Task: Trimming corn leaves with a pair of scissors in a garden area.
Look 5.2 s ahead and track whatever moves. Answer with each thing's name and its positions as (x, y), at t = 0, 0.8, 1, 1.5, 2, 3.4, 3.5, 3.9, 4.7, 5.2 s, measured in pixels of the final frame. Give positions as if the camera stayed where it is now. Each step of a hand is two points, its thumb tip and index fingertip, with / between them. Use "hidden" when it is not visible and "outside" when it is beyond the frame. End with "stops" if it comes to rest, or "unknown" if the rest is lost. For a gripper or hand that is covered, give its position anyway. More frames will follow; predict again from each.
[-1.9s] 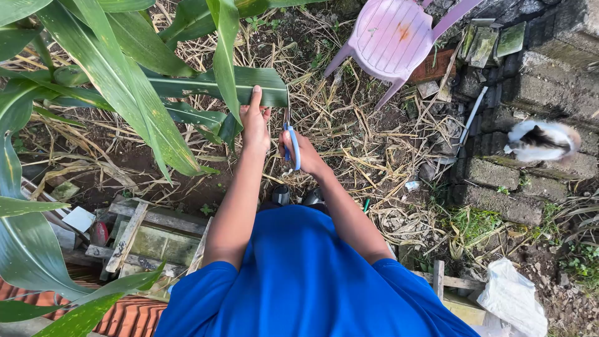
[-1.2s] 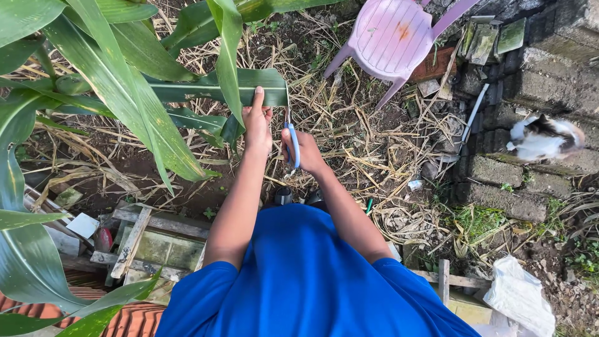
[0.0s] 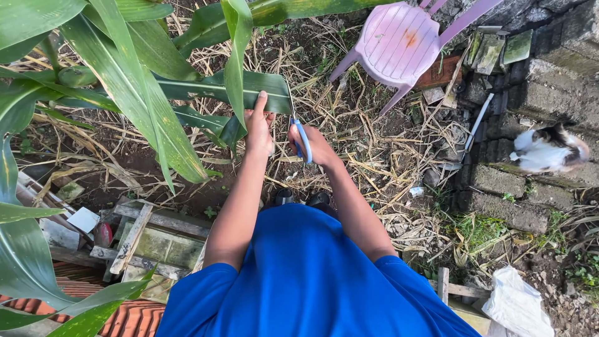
blue-handled scissors: (295, 121) (296, 119) (299, 121) (295, 126) (296, 123) (291, 120) (291, 120) (282, 125) stops
dark green corn leaf with blunt end: (221, 88) (223, 87) (223, 87) (225, 85) (222, 86) (216, 92) (215, 93) (208, 93) stops
left hand: (263, 94)/(260, 98) (266, 92)/(264, 95) (267, 91)/(266, 95) (269, 85)/(270, 90) (269, 86)/(271, 95) (258, 98)/(256, 101) (257, 99)/(254, 99) (250, 104)/(246, 103) (248, 105)/(245, 104) (254, 98)/(251, 100)
right hand: (291, 126)/(294, 145) (291, 123)/(297, 145) (295, 124)/(292, 141) (292, 129)/(286, 142) (290, 127)/(293, 148) (285, 124)/(290, 146) (286, 124)/(289, 144) (276, 132)/(283, 145) (272, 133)/(282, 153) (279, 134)/(281, 149)

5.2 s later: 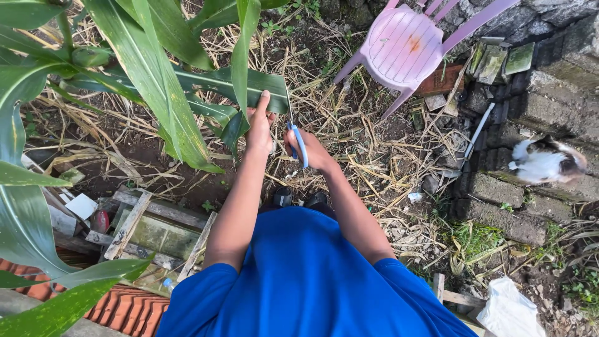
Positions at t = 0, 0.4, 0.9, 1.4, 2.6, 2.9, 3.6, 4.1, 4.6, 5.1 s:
blue-handled scissors: (291, 125) (295, 124) (310, 122) (361, 135) (432, 159) (433, 157) (346, 148) (274, 167) (222, 161) (189, 163)
dark green corn leaf with blunt end: (221, 83) (224, 84) (162, 116) (162, 116) (162, 116) (162, 116) hidden hidden hidden hidden
left hand: (265, 93)/(262, 95) (270, 93)/(266, 97) (291, 97)/(294, 99) (343, 112)/(350, 107) (411, 136)/(413, 127) (410, 135)/(412, 124) (308, 139)/(315, 122) (223, 170)/(230, 147) (170, 176)/(176, 152) (134, 188)/(137, 164)
right hand: (288, 130)/(289, 145) (289, 129)/(293, 149) (305, 126)/(300, 142) (356, 140)/(343, 146) (424, 164)/(414, 169) (425, 163)/(414, 168) (340, 160)/(338, 165) (267, 185)/(272, 179) (218, 180)/(227, 176) (185, 184)/(198, 178)

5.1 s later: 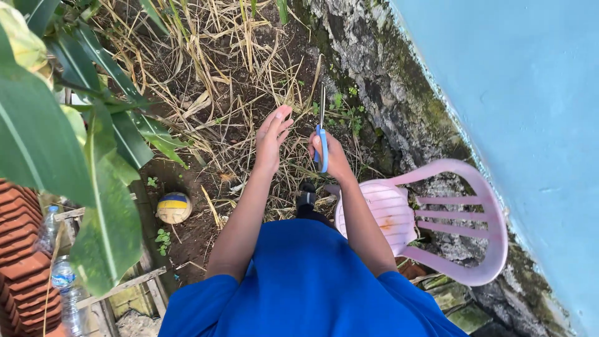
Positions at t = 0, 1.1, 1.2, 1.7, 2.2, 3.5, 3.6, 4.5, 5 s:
blue-handled scissors: (321, 128) (323, 109) (322, 108) (329, 88) (333, 83) (344, 102) (347, 105) (382, 112) (374, 109)
speckled light green tapered corn leaf: hidden (280, 29) (280, 29) (280, 29) outside (316, 21) (319, 19) outside outside
left hand: (278, 114)/(284, 106) (260, 84)/(259, 67) (260, 81)/(257, 64) (273, 49)/(265, 28) (290, 40)/(275, 17) (322, 59)/(317, 60) (327, 62)/(322, 62) (355, 48)/(355, 49) (352, 44)/(350, 47)
right hand: (311, 136)/(310, 143) (315, 119)/(313, 124) (314, 119)/(311, 123) (320, 100)/(318, 104) (324, 94)/(321, 99) (336, 111)/(332, 116) (339, 113)/(334, 118) (377, 115)/(365, 121) (370, 111)/(357, 119)

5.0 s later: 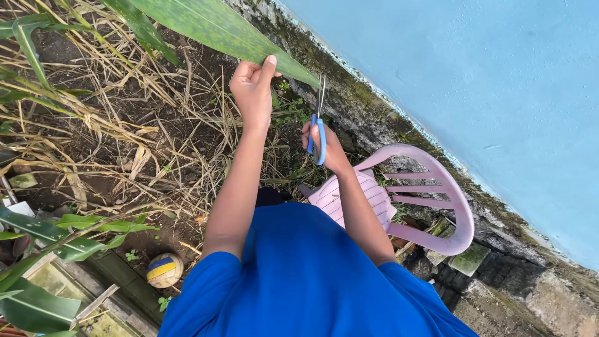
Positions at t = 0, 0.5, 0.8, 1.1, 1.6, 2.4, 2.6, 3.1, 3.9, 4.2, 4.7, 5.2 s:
blue-handled scissors: (317, 119) (314, 120) (317, 118) (319, 118) (321, 121) (328, 119) (328, 119) (333, 119) (329, 121) stops
speckled light green tapered corn leaf: (213, 28) (213, 13) (229, 9) (233, 7) (236, 1) outside outside outside outside outside outside outside
left hand: (270, 59)/(270, 62) (268, 57)/(268, 60) (272, 55)/(271, 59) (279, 58)/(279, 63) (286, 60)/(285, 67) (291, 70)/(290, 73) (291, 72)/(288, 77) (294, 70)/(293, 75) (293, 68)/(291, 74) (293, 69)/(290, 77) (291, 70)/(289, 77) (290, 68)/(289, 72)
right hand: (313, 124)/(304, 132) (310, 127)/(300, 133) (313, 123)/(303, 132) (315, 123)/(305, 132) (318, 127)/(306, 133) (324, 123)/(311, 132) (325, 123)/(312, 132) (326, 123)/(320, 140) (327, 125)/(312, 138) (325, 124)/(313, 136) (323, 124)/(315, 140) (327, 127)/(311, 138)

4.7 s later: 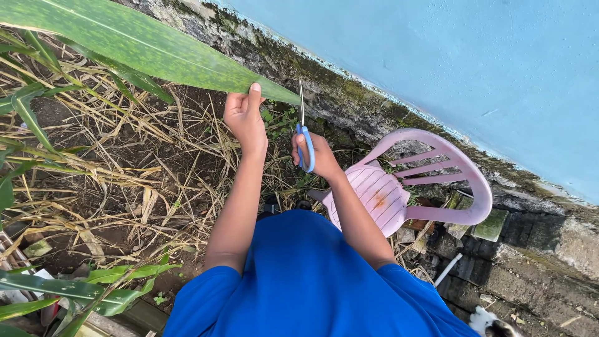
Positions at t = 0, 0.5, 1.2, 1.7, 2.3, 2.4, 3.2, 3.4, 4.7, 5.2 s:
left hand: (254, 87)/(254, 95) (252, 86)/(252, 90) (257, 87)/(258, 94) (256, 86)/(256, 93) (262, 87)/(261, 92) (263, 87)/(262, 90) (255, 84)/(255, 88) (259, 85)/(259, 90) (264, 88)/(264, 93) (268, 91)/(266, 92)

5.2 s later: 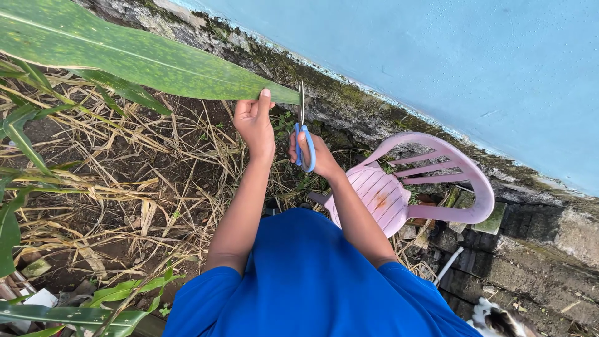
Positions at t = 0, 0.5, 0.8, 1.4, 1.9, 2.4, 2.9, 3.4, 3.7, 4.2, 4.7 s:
speckled light green tapered corn leaf: (140, 58) (138, 55) (138, 53) (138, 56) (136, 56) (133, 49) (134, 46) (140, 48) (147, 50) (156, 50) (152, 52)
left hand: (264, 93)/(262, 95) (261, 90)/(260, 95) (262, 91)/(261, 96) (262, 90)/(262, 94) (258, 91)/(258, 94) (258, 92)/(257, 92) (256, 92)/(257, 95) (261, 89)/(261, 94) (272, 88)/(270, 90) (279, 90)/(278, 88) (273, 90)/(271, 85)

